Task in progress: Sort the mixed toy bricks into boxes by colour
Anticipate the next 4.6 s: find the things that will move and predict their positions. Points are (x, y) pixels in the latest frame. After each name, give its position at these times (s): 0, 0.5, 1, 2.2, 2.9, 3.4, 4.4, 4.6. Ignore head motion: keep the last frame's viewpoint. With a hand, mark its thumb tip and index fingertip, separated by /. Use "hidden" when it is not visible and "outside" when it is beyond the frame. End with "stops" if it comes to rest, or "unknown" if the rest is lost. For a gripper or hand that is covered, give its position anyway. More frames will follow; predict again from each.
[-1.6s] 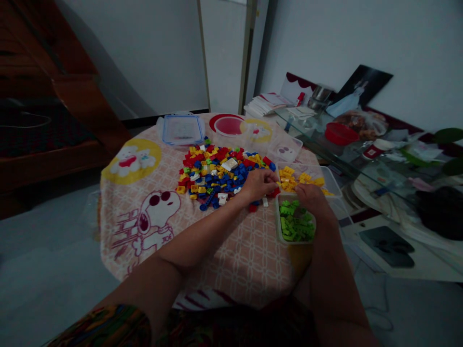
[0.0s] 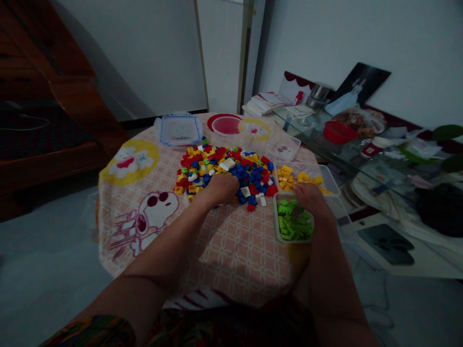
clear box of green bricks: (294, 219) (294, 219) (294, 219) (305, 219) stops
small yellow brick: (236, 195) (239, 191) (282, 179) hidden hidden hidden hidden hidden
left hand: (231, 195)/(232, 195) (235, 192)/(237, 192) (279, 182)/(283, 174) (285, 199)/(283, 204) (287, 204)/(283, 209) (238, 147)/(236, 154) (231, 146)/(232, 151) (231, 146)/(231, 151)
right hand: (295, 187)/(295, 196) (295, 187)/(294, 195) (294, 187)/(294, 195) (322, 196)/(317, 194) (322, 197)/(319, 189) (278, 182)/(274, 177) (257, 169)/(255, 165) (253, 175)/(250, 170)

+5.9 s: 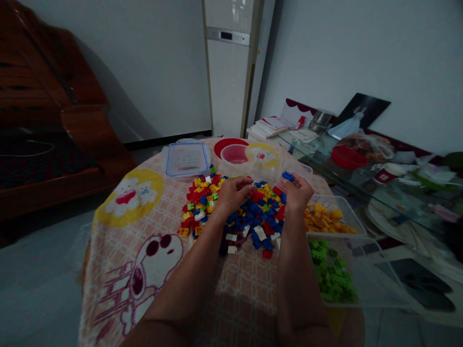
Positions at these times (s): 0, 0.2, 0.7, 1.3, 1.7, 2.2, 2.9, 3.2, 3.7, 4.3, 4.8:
white toy brick: hidden hidden hidden hidden hidden (238, 193) (242, 193) (243, 194) (269, 175) (264, 165) (264, 165)
left hand: (253, 187)/(254, 184) (251, 188)/(254, 186) (245, 200)/(251, 193) (233, 189)/(236, 182) (236, 195)/(238, 186) (235, 194)/(239, 189) (238, 189)/(241, 189) (240, 188)/(243, 187) (236, 190)/(238, 189) (232, 204)/(237, 199) (239, 196)/(238, 196)
right hand: (284, 178)/(287, 173) (292, 180)/(298, 172) (265, 193)/(263, 194) (248, 208)/(244, 202) (248, 203)/(249, 201) (291, 179)/(297, 174) (244, 190)/(241, 186) (242, 193)/(241, 191) (269, 179)/(272, 174) (264, 181)/(262, 180) (255, 187)/(252, 186)

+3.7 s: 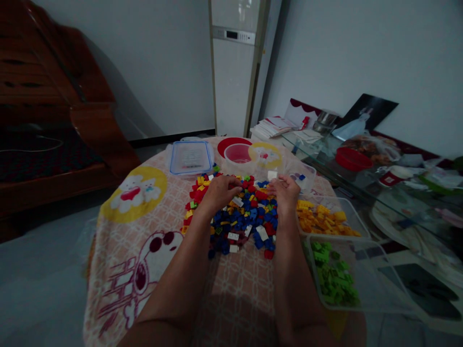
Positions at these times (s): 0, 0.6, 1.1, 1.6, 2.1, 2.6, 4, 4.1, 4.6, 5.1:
white toy brick: (272, 175) (268, 165) (268, 165) (268, 165) hidden hidden hidden hidden hidden hidden
white toy brick: (237, 201) (237, 201) (244, 197) (251, 187) (267, 172) (268, 167) hidden hidden hidden hidden
white toy brick: hidden hidden hidden hidden (257, 184) (258, 184) (270, 168) (268, 173) hidden hidden
left hand: (239, 189)/(241, 188) (235, 203)/(240, 198) (242, 195)/(241, 196) (248, 189)/(247, 187) (240, 182)/(241, 182) (241, 183)/(241, 184) (242, 184)/(243, 185) (243, 186)/(245, 186) (291, 233)/(294, 231) (294, 254)/(298, 247)
right hand: (273, 179)/(275, 174) (268, 181)/(265, 179) (258, 187)/(256, 185) (254, 186)/(253, 185) (280, 172)/(283, 165) (261, 184)/(257, 185) (277, 173)/(278, 169) (277, 174)/(278, 170) (324, 163)/(317, 162) (329, 163)/(322, 162)

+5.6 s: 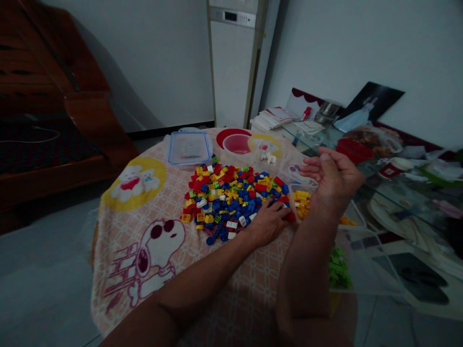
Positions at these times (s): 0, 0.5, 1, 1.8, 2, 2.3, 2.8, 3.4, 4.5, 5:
red toy brick: (264, 241) (264, 241) (273, 245) hidden hidden hidden hidden hidden hidden hidden
white toy brick: hidden hidden hidden hidden hidden (268, 182) (270, 177) (280, 159) hidden hidden
wide white toy brick: hidden hidden hidden hidden (234, 190) (234, 190) (234, 190) (234, 190) (237, 200) (246, 179)
left hand: (286, 225)/(286, 226) (256, 190)/(261, 184) (279, 264)/(284, 251) (248, 171)/(253, 164) (231, 166)/(236, 160) (226, 166)/(230, 162) (231, 170)/(234, 171) (240, 184)/(237, 186) (237, 196)/(244, 193) (245, 176)/(246, 171)
right hand: (324, 151)/(317, 151) (325, 150)/(319, 150) (333, 152)/(325, 152) (285, 166)/(279, 165) (275, 178)/(268, 178) (268, 187)/(263, 181) (269, 176)/(268, 174) (277, 168)/(280, 157) (263, 173)/(259, 169) (249, 175)/(246, 174)

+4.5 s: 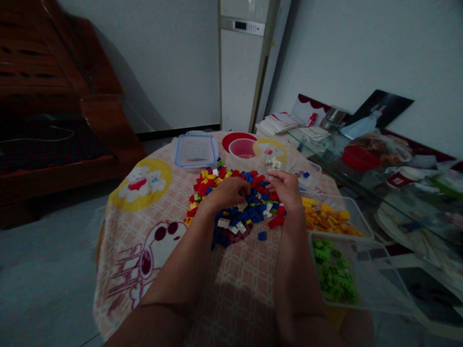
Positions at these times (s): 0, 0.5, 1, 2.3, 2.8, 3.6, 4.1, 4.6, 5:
wide white toy brick: (242, 205) (252, 184) (274, 168) (276, 167) hidden hidden hidden hidden hidden
wide white toy brick: (224, 223) (224, 223) (224, 223) hidden (218, 213) (276, 167) (276, 167) hidden hidden
left hand: (242, 200)/(248, 198) (250, 181)/(251, 176) (243, 175)/(243, 171) (217, 168)/(217, 167) (217, 168)/(218, 167) (217, 169)/(218, 167) (212, 166)/(214, 164) stops
right hand: (268, 178)/(264, 175) (255, 180)/(251, 179) (278, 170)/(278, 168) unknown

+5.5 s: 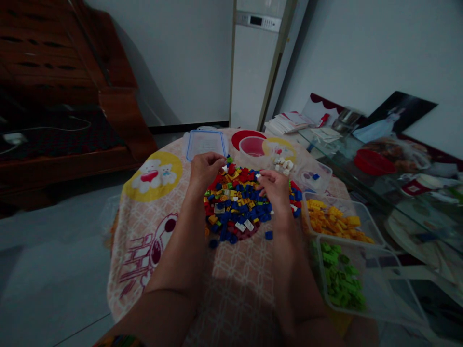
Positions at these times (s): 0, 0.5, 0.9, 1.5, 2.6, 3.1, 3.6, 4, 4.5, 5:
white toy brick: (258, 176) (287, 166) hidden hidden hidden hidden hidden hidden hidden hidden
left hand: (224, 161)/(225, 162) (228, 162)/(229, 163) (238, 167)/(239, 167) (240, 164)/(240, 166) (228, 160)/(230, 163) (227, 161)/(229, 163) (231, 161)/(231, 163) (236, 162)/(235, 166) (241, 166)/(240, 167) (240, 165)/(239, 167)
right hand: (259, 177)/(259, 173) (289, 172)/(293, 163) (302, 175)/(298, 172) (250, 215)/(249, 217) unknown

